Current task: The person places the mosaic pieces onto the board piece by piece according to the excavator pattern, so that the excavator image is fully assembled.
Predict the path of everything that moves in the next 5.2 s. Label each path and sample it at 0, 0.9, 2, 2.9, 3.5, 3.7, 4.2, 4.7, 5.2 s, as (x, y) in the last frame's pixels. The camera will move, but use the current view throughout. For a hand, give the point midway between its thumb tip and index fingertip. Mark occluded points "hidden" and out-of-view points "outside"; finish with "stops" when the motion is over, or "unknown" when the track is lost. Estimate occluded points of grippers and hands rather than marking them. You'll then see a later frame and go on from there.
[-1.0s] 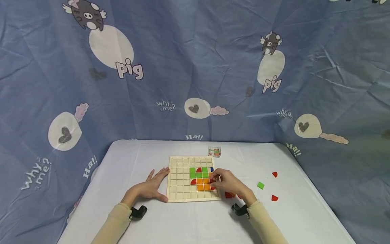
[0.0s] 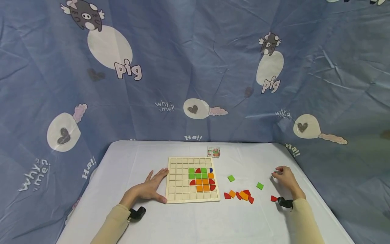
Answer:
red quarter-circle tile: (274, 175) (273, 177) (270, 176) (230, 176) (195, 189) stops
right hand: (270, 172) (270, 174) (265, 178) (225, 177) (191, 189) (189, 190) (188, 189) (194, 184) (231, 179)

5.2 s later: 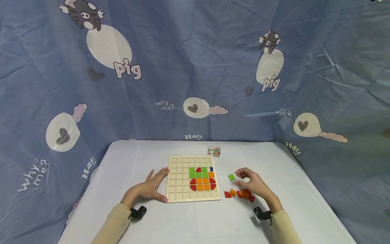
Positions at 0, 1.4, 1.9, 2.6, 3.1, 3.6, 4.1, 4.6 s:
red quarter-circle tile: hidden (274, 195) (271, 196) (267, 194) (255, 181) (215, 167) (195, 164) (192, 164)
right hand: (231, 178) (267, 197) (266, 193) (264, 194) (251, 183) (212, 169) (191, 165) (189, 165)

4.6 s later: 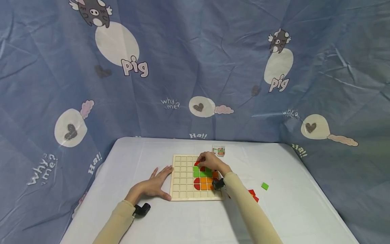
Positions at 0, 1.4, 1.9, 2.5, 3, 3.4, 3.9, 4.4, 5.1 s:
orange square tile: (249, 195) (249, 195) (249, 195) (249, 195) (249, 195) (251, 196) (248, 193) (251, 188) (252, 177)
red quarter-circle tile: (252, 192) (252, 192) (252, 192) (252, 192) (252, 192) (252, 192) (248, 188) (249, 183) (249, 183)
right hand: (193, 164) (193, 162) (217, 166) (238, 192) (242, 195) (249, 197) (245, 195) (246, 190) (247, 178)

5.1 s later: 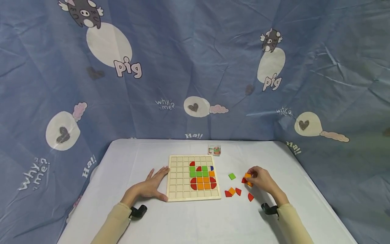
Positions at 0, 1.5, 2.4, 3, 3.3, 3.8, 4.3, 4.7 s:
orange square tile: (247, 176) (198, 164) stops
red quarter-circle tile: (244, 181) (244, 181) (244, 181) (244, 180) (244, 180) (244, 179) (241, 172) (242, 172)
right hand: (242, 176) (194, 164) (194, 163) (205, 164) (225, 174) (239, 180) (237, 175) (236, 174)

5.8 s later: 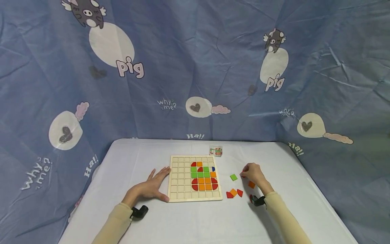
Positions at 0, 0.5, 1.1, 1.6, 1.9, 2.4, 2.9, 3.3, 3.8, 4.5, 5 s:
red quarter-circle tile: (243, 175) (241, 171) (238, 168) (213, 163) (207, 164) stops
right hand: (238, 174) (236, 173) (231, 170) (208, 164) (202, 165) (201, 164) (200, 165) (200, 164) (204, 161) (230, 187) (228, 192)

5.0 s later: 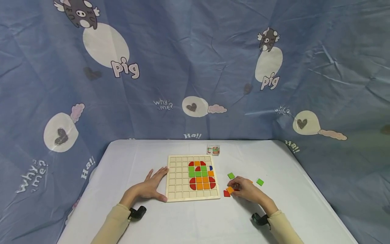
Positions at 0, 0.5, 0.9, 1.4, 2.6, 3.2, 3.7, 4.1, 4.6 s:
orange square tile: (230, 190) (233, 188) (237, 184) (236, 182) (186, 167) stops
right hand: (226, 190) (228, 189) (232, 185) (231, 183) (181, 168) (180, 170) (187, 166) (215, 170) (225, 177)

